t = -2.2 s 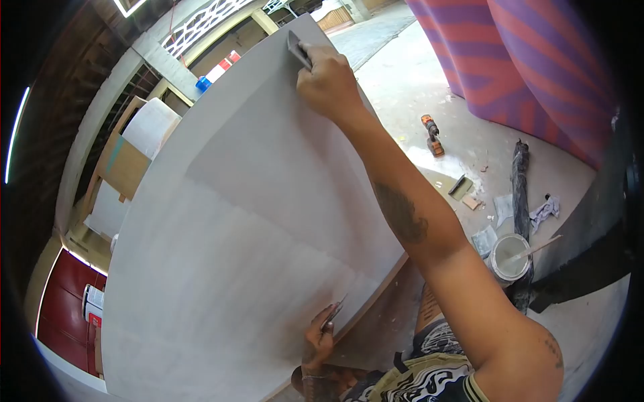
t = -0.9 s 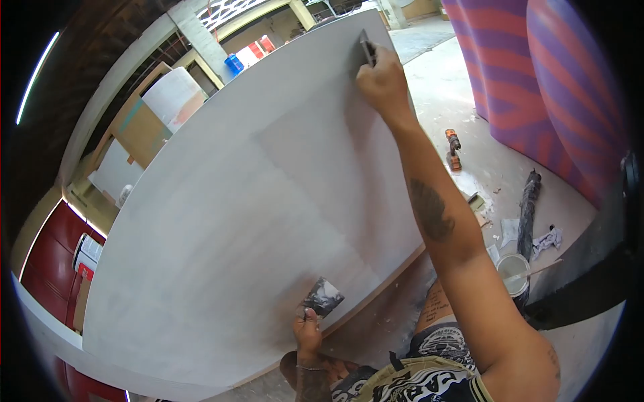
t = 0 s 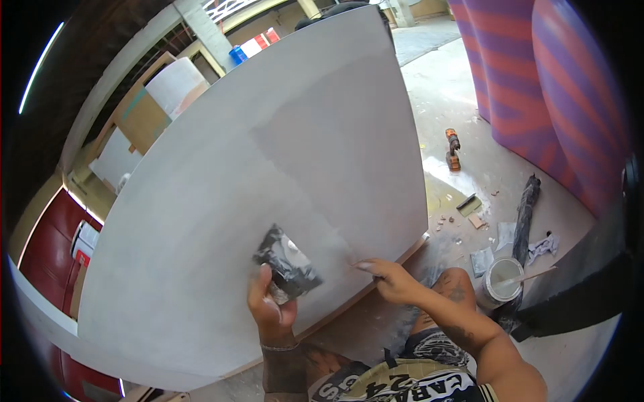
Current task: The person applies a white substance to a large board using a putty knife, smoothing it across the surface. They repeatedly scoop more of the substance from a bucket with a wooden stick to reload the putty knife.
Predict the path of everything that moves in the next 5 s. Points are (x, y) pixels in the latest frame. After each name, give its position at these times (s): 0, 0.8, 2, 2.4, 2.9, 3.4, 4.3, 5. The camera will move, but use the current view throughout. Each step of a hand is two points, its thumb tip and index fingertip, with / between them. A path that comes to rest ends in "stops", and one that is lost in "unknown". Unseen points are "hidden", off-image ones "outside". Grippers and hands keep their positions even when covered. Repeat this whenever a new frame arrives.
wide metal putty blade: (360, 266) (396, 47) (389, 48) (309, 93) (293, 145) (310, 83) (349, 242) (297, 109)
putty-smeared metal blade: (287, 264) (337, 289) (338, 292) (337, 291) (342, 291) (326, 297) (274, 281) (305, 290)
left hand: (263, 267)/(274, 249) (325, 294)/(329, 294) (326, 298)/(330, 299) (326, 296)/(330, 295) (330, 298)/(333, 297) (312, 303)/(318, 300) (256, 279)/(263, 269) (292, 293)/(295, 287)
right hand: (372, 278)/(357, 261) (399, 59)/(400, 49) (386, 58)/(392, 45) (316, 120)/(316, 83) (304, 162)/(301, 131) (320, 105)/(316, 72) (367, 257)/(344, 243) (316, 123)/(315, 89)

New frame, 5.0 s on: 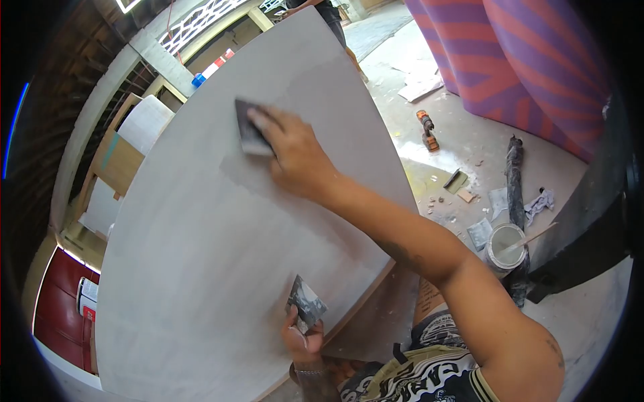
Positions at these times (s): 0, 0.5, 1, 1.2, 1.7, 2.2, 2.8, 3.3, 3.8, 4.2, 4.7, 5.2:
wide metal putty blade: (253, 128) (219, 199) (373, 287) (353, 312) (359, 312) (370, 299) (392, 314) (389, 290) (385, 301) (411, 283) (401, 285) (408, 284)
putty-smeared metal blade: (305, 304) (299, 302) (308, 302) (329, 304) (346, 308) (347, 319) (369, 294) (371, 296) (366, 286) (356, 289) (362, 310) (359, 283)
left hand: (292, 309)/(294, 302) (286, 309)/(286, 302) (294, 306)/(298, 298) (315, 303)/(322, 299) (335, 306)/(342, 305) (334, 311)/(341, 310) (371, 308)/(368, 292) (373, 315)/(375, 291) (367, 308)/(363, 285) (343, 291)/(350, 289) (355, 306)/(361, 311) (346, 279)/(353, 274)
right hand: (274, 137)/(266, 104) (241, 220)/(217, 194) (384, 304)/(363, 289) (371, 319)/(349, 310) (374, 315)/(356, 308) (381, 303)/(368, 296) (398, 305)/(397, 315) (389, 283)/(392, 284) (389, 288)/(392, 288) (412, 284)/(415, 278) (403, 283)/(404, 278) (416, 282)/(416, 273)

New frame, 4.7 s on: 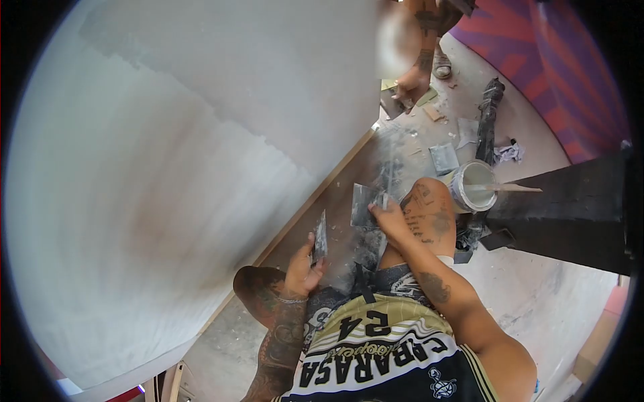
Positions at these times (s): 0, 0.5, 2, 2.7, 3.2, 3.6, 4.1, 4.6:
wide metal putty blade: (366, 206) (386, 214) (493, 221) (495, 225) (497, 216) (495, 216) (526, 222) (552, 274)
putty-smeared metal blade: (320, 239) (327, 214) (464, 225) (466, 224) (471, 223) (470, 219) (468, 215) (473, 195)
wooden stir stick: (506, 188) (506, 188) (502, 194) (514, 199) (511, 188) (496, 185) (535, 187) (552, 225)
left hand: (311, 234)/(318, 240) (308, 208)/(318, 199) (463, 221)/(461, 214) (469, 213)/(466, 202) (469, 216)/(470, 196) (463, 217)/(466, 197) (467, 204)/(463, 201) (465, 180)/(469, 182)
right hand: (369, 205)/(369, 198) (399, 215)/(396, 200) (495, 192)/(496, 191) (508, 195)/(508, 194) (504, 185)/(504, 184) (487, 186)/(486, 184) (532, 184)/(530, 182) (565, 239)/(563, 233)

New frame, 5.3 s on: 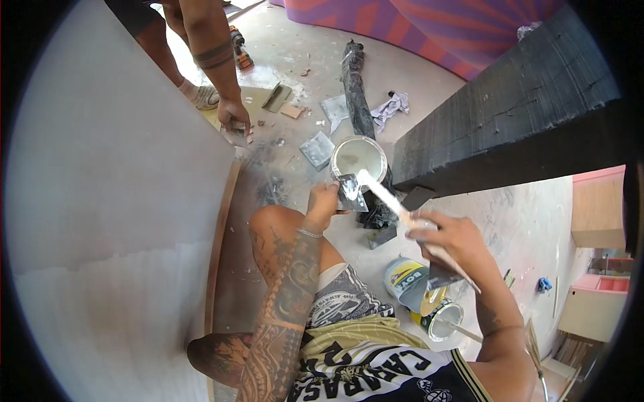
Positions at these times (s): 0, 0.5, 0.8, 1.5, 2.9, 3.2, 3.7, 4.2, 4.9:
wide metal putty blade: (444, 273) (372, 211) (292, 263) (195, 362) hidden hidden hidden hidden hidden
putty-smeared metal blade: (350, 193) (289, 187) (247, 254) (184, 317) (168, 365) (171, 362) (170, 363) (170, 364) (173, 357)
wooden stir stick: (415, 226) (373, 131) stops
left hand: (336, 181)/(343, 186) (280, 208)/(279, 194) (250, 292)/(237, 282) (172, 324)/(176, 309) (153, 376)/(148, 360) (155, 372)/(151, 357) (155, 373)/(152, 358) (155, 374)/(151, 359) (158, 366)/(155, 352)
right hand: (425, 248)/(414, 239) (380, 191)/(365, 190) (286, 232)/(276, 238) (223, 362)/(191, 371) unknown

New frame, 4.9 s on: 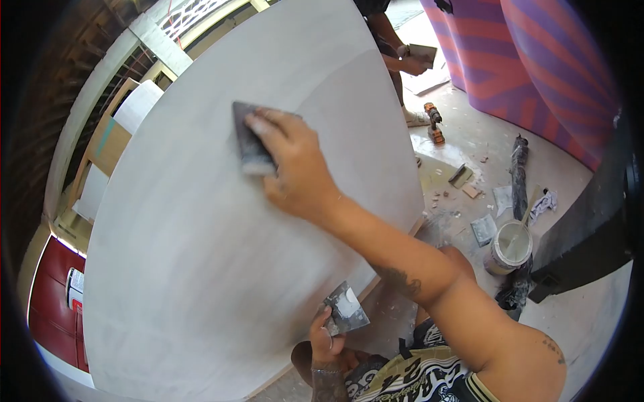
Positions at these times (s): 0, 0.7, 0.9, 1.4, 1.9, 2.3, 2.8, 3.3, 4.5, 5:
wide metal putty blade: (256, 138) (363, 52) (295, 109) (330, 267) (395, 280) (415, 88) (385, 86) (396, 69) (300, 159) (370, 113)
putty-smeared metal blade: (345, 309) (344, 312) (342, 311) (335, 303) (371, 276) (358, 308) (365, 301) stops
left hand: (326, 309)/(331, 299) (326, 313)/(330, 306) (325, 313)/(327, 305) (321, 307)/(329, 294) (365, 293)/(368, 284) (359, 309)/(365, 292) (360, 312)/(361, 298) stops
right hand: (271, 164)/(253, 119) (363, 66)/(364, 45) (295, 132)/(300, 93) (358, 278)/(325, 271) (399, 263)/(392, 267) (421, 105)/(413, 90) (394, 98)/(393, 74) (402, 84)/(399, 63) (316, 185)/(304, 144) (373, 136)/(377, 104)

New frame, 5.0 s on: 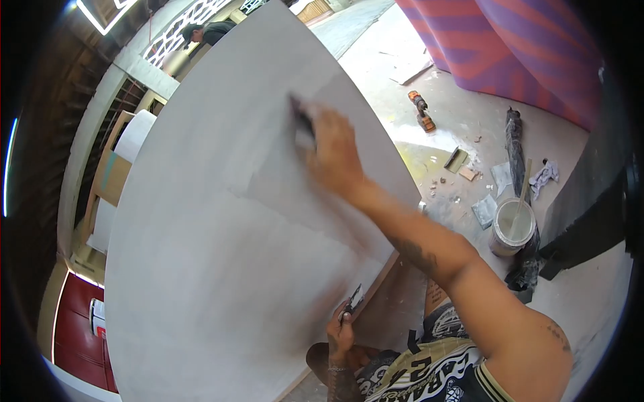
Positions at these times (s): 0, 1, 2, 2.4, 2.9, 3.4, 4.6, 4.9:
wide metal putty blade: (302, 121) (335, 82) (287, 111) (230, 232) (227, 189) (317, 305) (320, 116) (334, 75)
putty-smeared metal blade: (351, 303) (365, 298) (337, 309) (324, 307) (315, 313) (314, 313) (352, 302) (351, 302)
left hand: (347, 312)/(345, 300) (360, 308)/(358, 300) (322, 319)/(328, 309) (306, 317)/(311, 306) (299, 319)/(302, 308) (301, 310)/(310, 301) (349, 311)/(347, 298) (347, 312)/(345, 299)
right hand: (311, 143)/(306, 111) (337, 96)/(334, 75) (290, 129)/(287, 102) (257, 243)/(225, 227) (238, 211)/(233, 173) (341, 306)/(301, 304) (333, 128)/(329, 102) (340, 90)/(337, 74)

